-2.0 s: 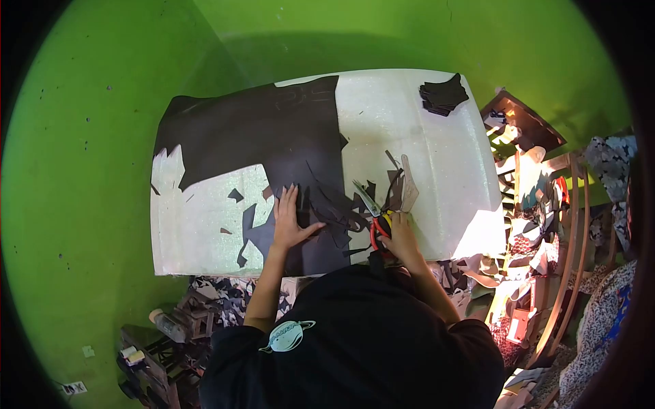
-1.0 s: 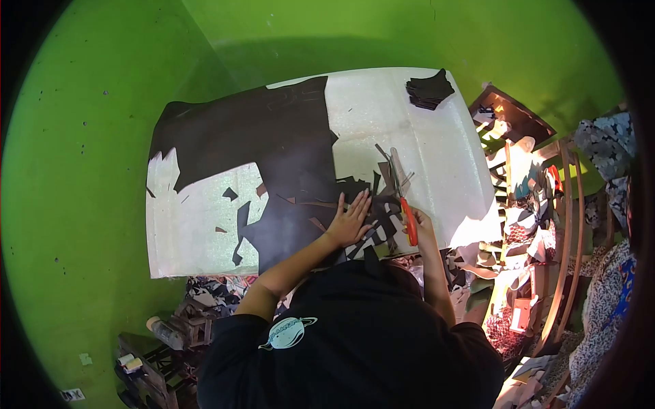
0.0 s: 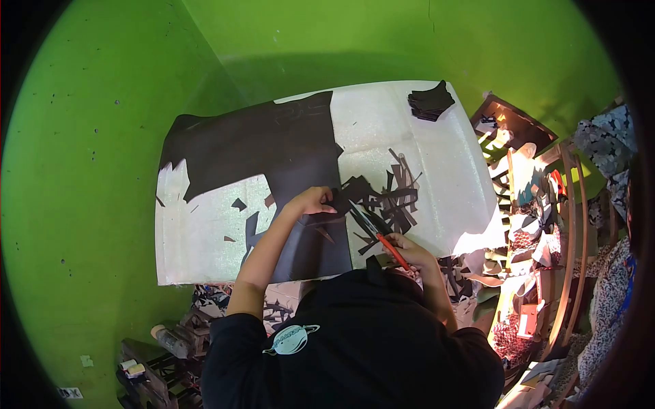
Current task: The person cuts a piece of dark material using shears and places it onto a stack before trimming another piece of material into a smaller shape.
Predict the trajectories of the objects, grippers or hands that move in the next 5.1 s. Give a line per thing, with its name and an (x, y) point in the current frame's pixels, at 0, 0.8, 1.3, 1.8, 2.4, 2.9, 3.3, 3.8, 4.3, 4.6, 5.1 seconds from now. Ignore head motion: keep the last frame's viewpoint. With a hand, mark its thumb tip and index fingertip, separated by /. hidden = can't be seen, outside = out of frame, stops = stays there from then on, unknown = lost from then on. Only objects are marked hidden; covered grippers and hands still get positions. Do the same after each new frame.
red and yellow handled shears: (378, 235) (380, 231) (406, 228) (375, 224) (378, 234) (373, 241) (374, 244) (368, 244) stops
angled dark leather piece: (351, 192) (309, 203) (359, 167) (310, 158) (286, 177) (270, 183) (266, 191) (258, 195) (262, 197) (273, 202) (269, 209)
left hand: (334, 212)/(329, 197) (315, 214)/(307, 206) (357, 181)/(357, 178) (338, 172)/(326, 171) (332, 197)/(320, 191) (332, 207)/(316, 205) (331, 212)/(314, 208) (328, 211)/(312, 208) (329, 212)/(314, 215) (337, 219)/(327, 219) (339, 219)/(328, 216)
right hand: (385, 248)/(382, 241) (388, 244)/(384, 235) (411, 238)/(402, 234) (378, 240)/(374, 224) (387, 253)/(377, 236) (388, 235)/(378, 239) (384, 238)/(375, 248) (377, 266)/(374, 254) (383, 271)/(375, 261) (374, 266)/(370, 251) (387, 275)/(369, 254)

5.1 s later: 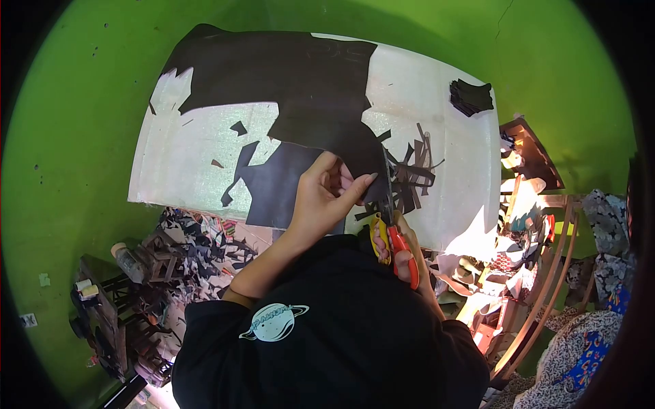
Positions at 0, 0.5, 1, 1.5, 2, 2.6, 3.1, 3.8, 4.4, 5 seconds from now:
angled dark leather piece: (337, 137) (338, 140) (337, 139) (343, 143) (342, 142) (347, 141) (355, 148) (358, 145) (350, 146) (350, 153)
left hand: (371, 178)/(358, 171) (370, 181)/(364, 167) (369, 181)/(360, 170) (371, 188)/(361, 177) (369, 189)/(362, 177) (375, 186)/(362, 179) (373, 194)/(367, 182) (371, 166)/(364, 166) (367, 174)/(362, 179) (370, 182)/(367, 189)
right hand: (407, 260)/(380, 227) (399, 255)/(379, 227) (388, 247)/(380, 224) (406, 257)/(381, 224) (393, 253)/(382, 226) (407, 257)/(383, 231) (401, 248)/(384, 226) (406, 247)/(385, 227) (399, 244)/(383, 225) (398, 250)/(383, 214)

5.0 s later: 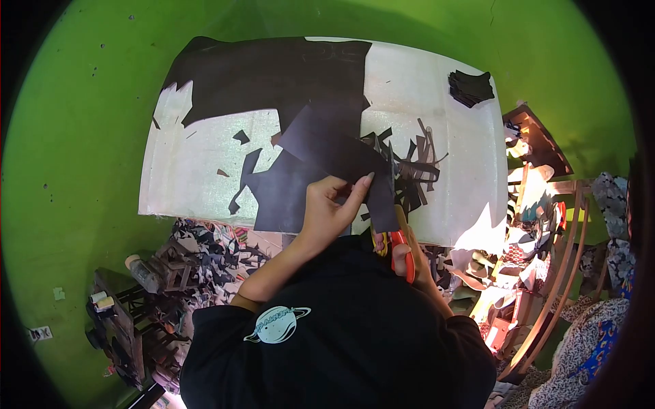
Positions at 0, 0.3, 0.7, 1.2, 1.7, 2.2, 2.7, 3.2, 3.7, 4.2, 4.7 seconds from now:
red and yellow handled shears: (396, 218) (395, 219) (395, 217) (392, 206) (374, 221) (373, 217) (377, 215) stops
angled dark leather piece: (346, 154) (346, 155) (343, 154) (320, 133) (338, 142) (339, 146) (342, 150) (342, 147) (344, 146) (355, 153) (353, 154)
left hand: (367, 182)/(365, 190) (368, 184)/(367, 190) (368, 182)/(364, 194) (329, 159)/(330, 145) (339, 168)/(335, 167) (345, 177)/(334, 167) (350, 182)/(338, 167) (347, 175)/(320, 139) (347, 176)/(325, 136) (357, 181)/(337, 141) (356, 182)/(336, 142)
right hand: (399, 249)/(385, 213) (401, 248)/(383, 221) (404, 248)/(385, 226) (394, 232)/(389, 216) (384, 245)/(368, 228) (380, 241)/(364, 229) (380, 246)/(364, 231) (381, 241)/(370, 233) (385, 238)/(375, 237) (382, 238)/(369, 230) (379, 244)/(370, 235)

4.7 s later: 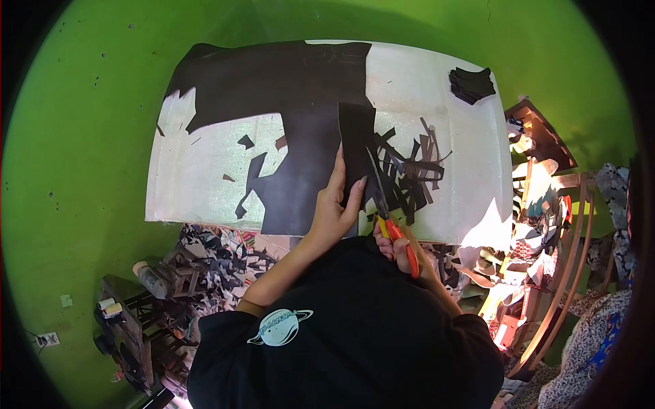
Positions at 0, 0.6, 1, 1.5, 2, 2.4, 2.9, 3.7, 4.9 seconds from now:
angled dark leather piece: (357, 154) (362, 167) (359, 166) (355, 177) (362, 181) (363, 182) (370, 189) (373, 196) (372, 198)
left hand: (360, 182)/(339, 143) (366, 189)/(345, 152) (363, 188)/(342, 153) (340, 156)/(337, 168) (349, 161)/(347, 170) (349, 162)/(347, 171) (356, 168)/(357, 179) (361, 174)/(363, 183) (361, 175)/(365, 181)
right hand: (386, 244)/(377, 234) (390, 240)/(378, 233) (388, 237)/(377, 236) (378, 241)/(369, 229) (382, 237)/(377, 239) (387, 235)/(377, 238) (385, 239)/(381, 238) (389, 240)/(377, 224) (389, 230)/(375, 224)

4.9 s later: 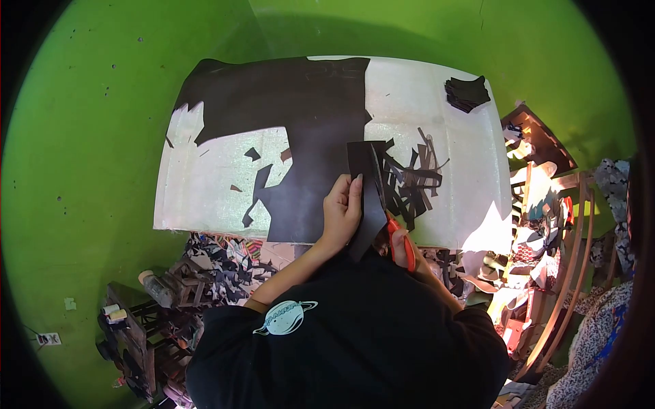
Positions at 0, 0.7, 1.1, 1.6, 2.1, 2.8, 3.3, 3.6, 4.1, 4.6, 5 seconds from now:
angled dark leather piece: (370, 201) (375, 204) (372, 202) (374, 208) (373, 207) (370, 213) (350, 211) (359, 216) (346, 215) (365, 176) (361, 175)
left hand: (359, 181)/(364, 186) (362, 185)/(366, 194) (359, 184)/(362, 196) (364, 189)/(369, 196) (363, 188)/(366, 198) (363, 171)/(356, 187) (358, 171)/(348, 182) (365, 175)/(356, 187) (358, 176)/(345, 187) (354, 195)/(363, 194) (349, 191)/(365, 198)
right hand: (388, 232)/(375, 228) (389, 231)/(377, 229) (390, 231)/(378, 227) (391, 232)/(383, 218) (392, 231)/(379, 219) (389, 235)/(378, 217) (383, 234)/(375, 225) (387, 237)/(382, 217) (383, 234)/(376, 228) (387, 222)/(375, 222) (390, 224)/(376, 218)

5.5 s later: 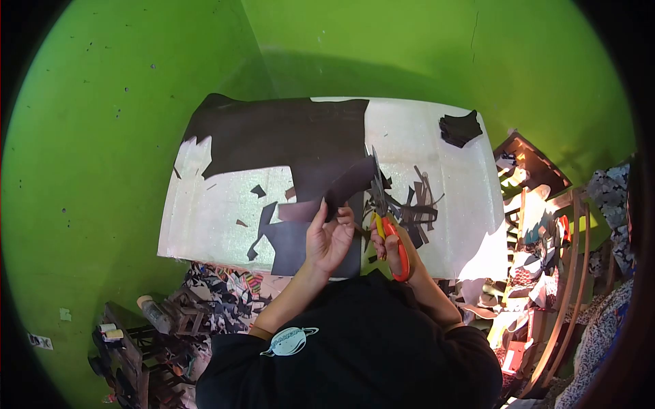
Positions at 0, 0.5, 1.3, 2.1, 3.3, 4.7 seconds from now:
red and yellow handled shears: (382, 211) (374, 211) (369, 221) stops
angled dark leather piece: (335, 192) (326, 185) (324, 224) (319, 220) (319, 226) (299, 152)
left hand: (323, 202)/(335, 197) (316, 204)/(319, 163) (357, 191)/(355, 197) (349, 188)/(349, 199) (351, 192)/(351, 199) (338, 174)/(339, 172)
right hand: (388, 240)/(371, 229) (384, 246)/(359, 229) (374, 257)/(362, 231) (381, 255)/(359, 238) (378, 252)/(363, 245) (378, 253)/(367, 248)

